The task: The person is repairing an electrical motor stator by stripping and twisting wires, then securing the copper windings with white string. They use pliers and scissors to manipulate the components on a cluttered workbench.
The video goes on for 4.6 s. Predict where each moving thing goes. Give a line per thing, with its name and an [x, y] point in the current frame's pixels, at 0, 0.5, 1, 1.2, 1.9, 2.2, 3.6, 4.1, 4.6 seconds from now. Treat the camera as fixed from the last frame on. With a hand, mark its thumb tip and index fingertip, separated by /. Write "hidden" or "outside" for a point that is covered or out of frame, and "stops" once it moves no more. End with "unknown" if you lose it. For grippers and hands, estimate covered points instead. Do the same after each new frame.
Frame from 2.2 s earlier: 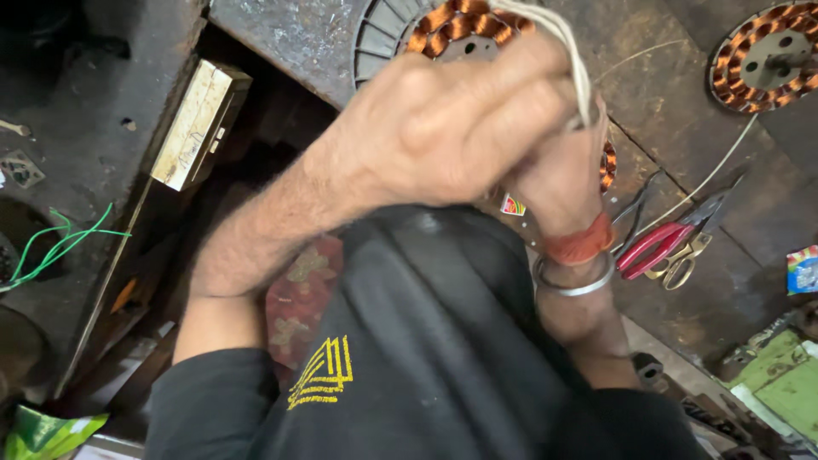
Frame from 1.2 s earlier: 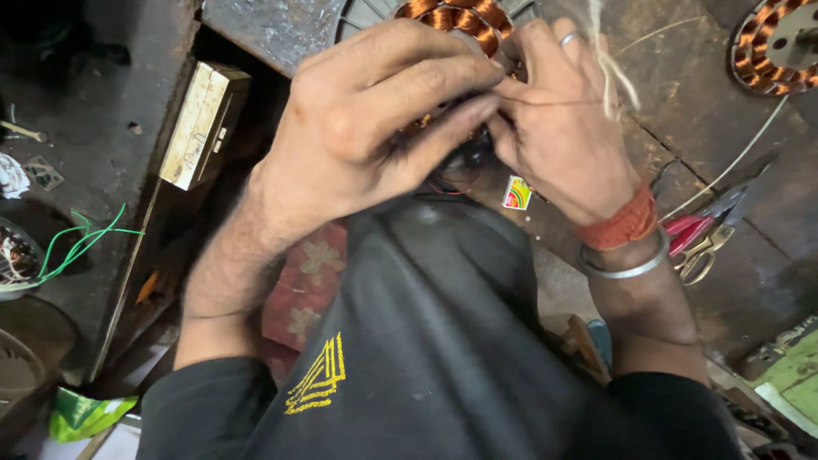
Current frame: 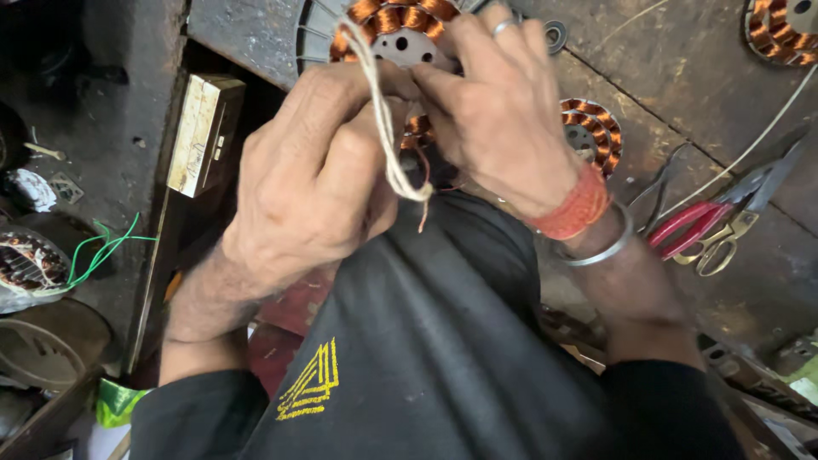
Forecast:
white string tied to thin red wire: [387, 134] [372, 155] [392, 162] [366, 192] [254, 261] [212, 255] hidden [121, 87] hidden
red and black stator lead wires: hidden hidden hidden hidden hidden hidden [385, 64] [376, 40] [367, 17]
left hand: [379, 132]/[383, 94] [366, 136]/[364, 94] [367, 125]/[369, 90] [373, 133]/[360, 97] [313, 135]/[348, 121] [347, 141]/[346, 85] [365, 75]/[358, 39] [352, 77]/[334, 38] [351, 67]/[327, 9]
right hand: [435, 97]/[421, 68] [440, 98]/[422, 70] [449, 94]/[437, 70] [449, 86]/[436, 59] [444, 77]/[434, 55] [446, 87]/[435, 39] [404, 82]/[401, 26] [388, 49]/[374, 9] [381, 31]/[374, 3]

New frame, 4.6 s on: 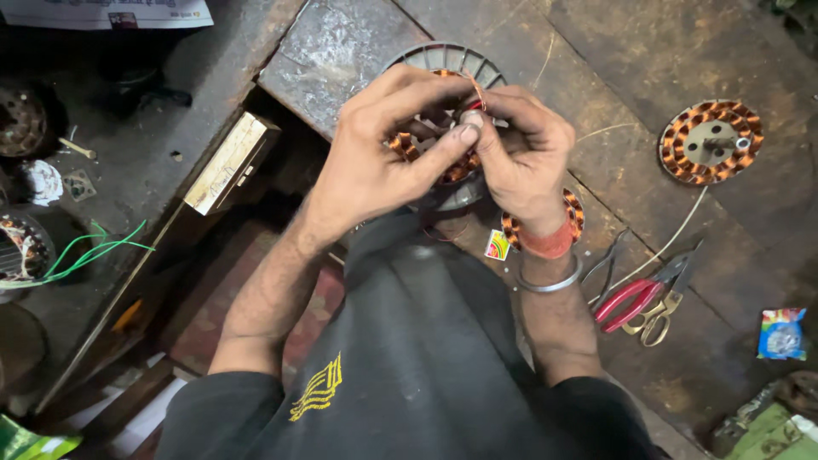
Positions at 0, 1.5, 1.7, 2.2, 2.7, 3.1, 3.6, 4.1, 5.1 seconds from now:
white string tied to thin red wire: hidden [278, 42] [282, 139] [447, 41] [399, 231] [385, 174] [364, 169] [400, 213] [381, 155]
red and black stator lead wires: [476, 105] [450, 119] [453, 122] [447, 114] [464, 118] [461, 124] [462, 129] [464, 125] [451, 111]
left hand: [466, 128]/[464, 93] [435, 111]/[442, 106] [435, 110]/[447, 97] [426, 102]/[443, 71] [439, 119]/[448, 101] [448, 113]/[457, 104] [447, 111]/[460, 107] [448, 124]/[458, 113] [441, 95]/[446, 86]
right hand: [473, 116]/[474, 99] [452, 149]/[462, 119] [456, 139]/[462, 120] [485, 105]/[474, 101] [477, 123]/[496, 80] [467, 132]/[488, 146] [481, 133]/[491, 161] [497, 139]/[485, 126] [521, 97]/[551, 125]

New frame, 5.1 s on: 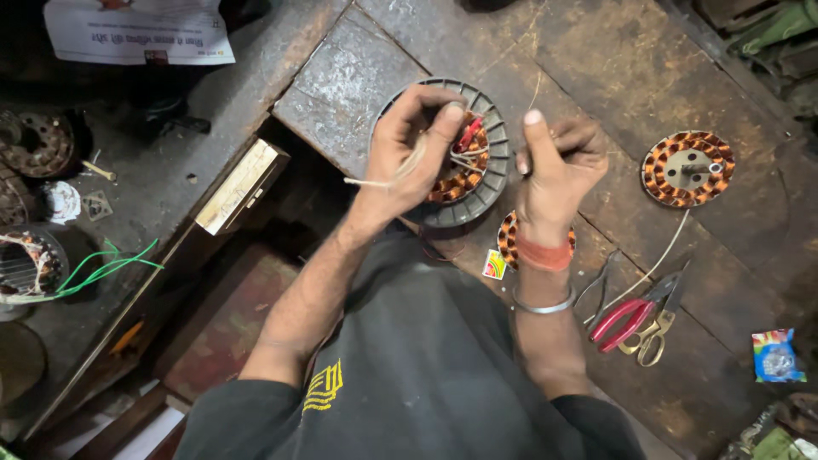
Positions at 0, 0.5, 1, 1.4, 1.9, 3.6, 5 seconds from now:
white string tied to thin red wire: [403, 170] [412, 212] [386, 239] [375, 226] [347, 207] hidden hidden
red and black stator lead wires: [468, 133] [471, 134] [483, 137] [470, 132] [469, 156] [473, 160] [467, 189]
left hand: [460, 118]/[464, 111] [460, 115]/[462, 109] [467, 135]/[462, 123] [452, 133]/[449, 112] [438, 117]/[424, 95] [370, 73]/[366, 56] [450, 196]/[448, 180]
right hand: [529, 124]/[556, 149] [484, 150]/[485, 144] [495, 147]/[497, 141] [483, 146]/[510, 116] [505, 158]/[528, 136] [479, 181]/[486, 163] [469, 208]/[458, 180]

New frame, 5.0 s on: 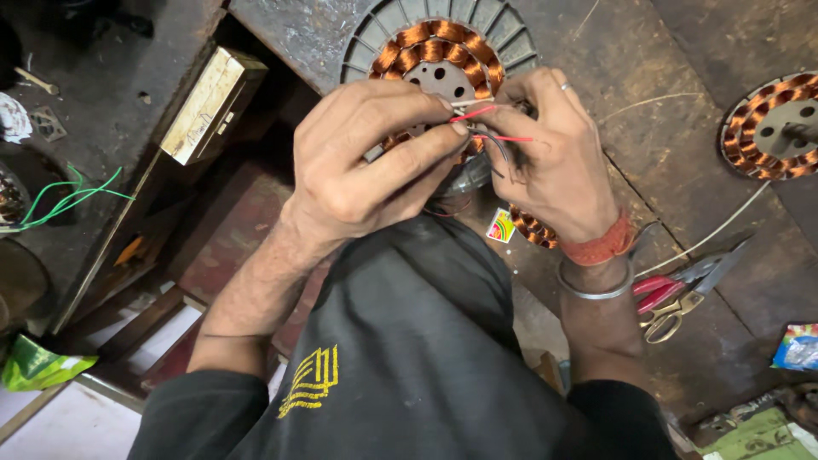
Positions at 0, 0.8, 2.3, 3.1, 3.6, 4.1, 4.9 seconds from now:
red and black stator lead wires: [483, 124] [468, 120] [495, 119] [486, 115] [499, 122] [500, 119] [467, 102]
left hand: [457, 140]/[452, 123] [422, 112]/[423, 92] [450, 132]/[457, 95] [440, 128]/[450, 87] [460, 152]/[465, 111] [467, 140]/[472, 98] [426, 108]/[433, 88]
right hand: [488, 143]/[474, 105] [479, 117]/[470, 92] [489, 98]/[485, 72] [490, 98]/[487, 74] [501, 105]/[499, 92] [507, 120]/[494, 94] [483, 103]/[491, 83]

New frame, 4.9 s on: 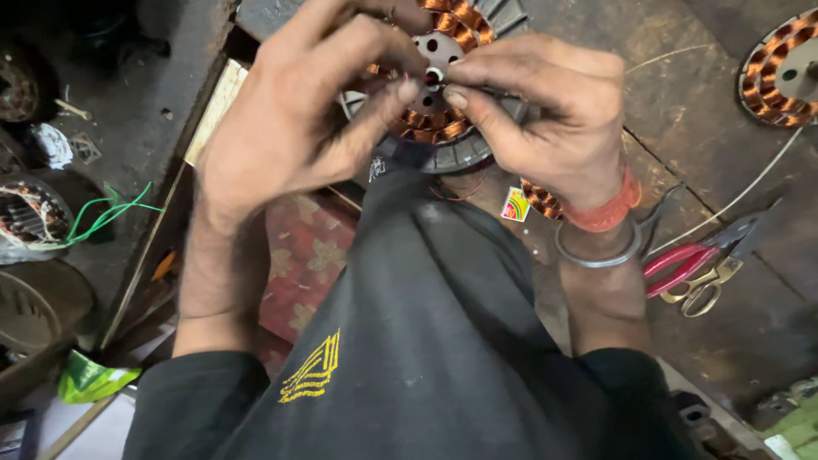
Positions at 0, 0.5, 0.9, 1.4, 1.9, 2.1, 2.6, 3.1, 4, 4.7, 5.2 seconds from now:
red and black stator lead wires: [437, 79] [444, 40] [456, 16] [451, 27] [481, 58] stops
left hand: [402, 93]/[406, 72] [432, 41]/outside [449, 55]/outside [451, 73]/[441, 28] [441, 141]/[430, 119] [461, 137]/[454, 110] [438, 114]/[417, 73] [435, 113]/[446, 63] [446, 137]/[431, 97] [454, 147]/[434, 92] [446, 144]/[431, 92]
right hand: [462, 87]/[465, 65] [472, 37]/[472, 11] [507, 15]/[527, 18] [483, 73]/[482, 50] [490, 108]/[490, 92] [478, 118]/[471, 90] [488, 114]/[484, 98] [467, 97]/[476, 85] [492, 83]/[488, 68] [466, 96]/[471, 87] [464, 99]/[466, 90]

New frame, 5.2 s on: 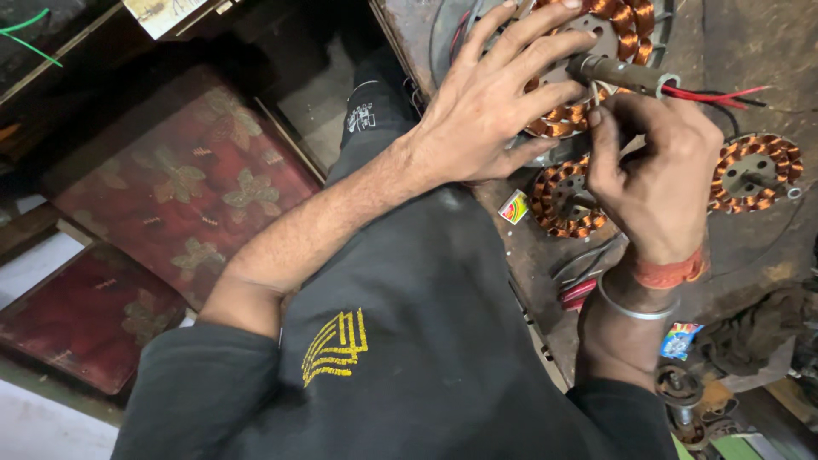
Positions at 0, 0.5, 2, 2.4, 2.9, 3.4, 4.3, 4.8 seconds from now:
red and black stator lead wires: [709, 98] [709, 98] [709, 98] [709, 98] [677, 89] [640, 70] [671, 51] [702, 78]
left hand: [534, 145]/[570, 91] [539, 149]/[570, 101] [547, 147]/[594, 103] [556, 155]/[598, 107] [698, 112]/[732, 80] outside [707, 96]/[766, 50] [710, 97]/[771, 63]
right hand: [603, 119]/[611, 111] [606, 112]/[613, 113] [632, 130]/[642, 105] [626, 110]/[637, 91] [621, 115]/[643, 89] [631, 105]/[647, 88] [674, 132]/[697, 109] [645, 136]/[670, 119]

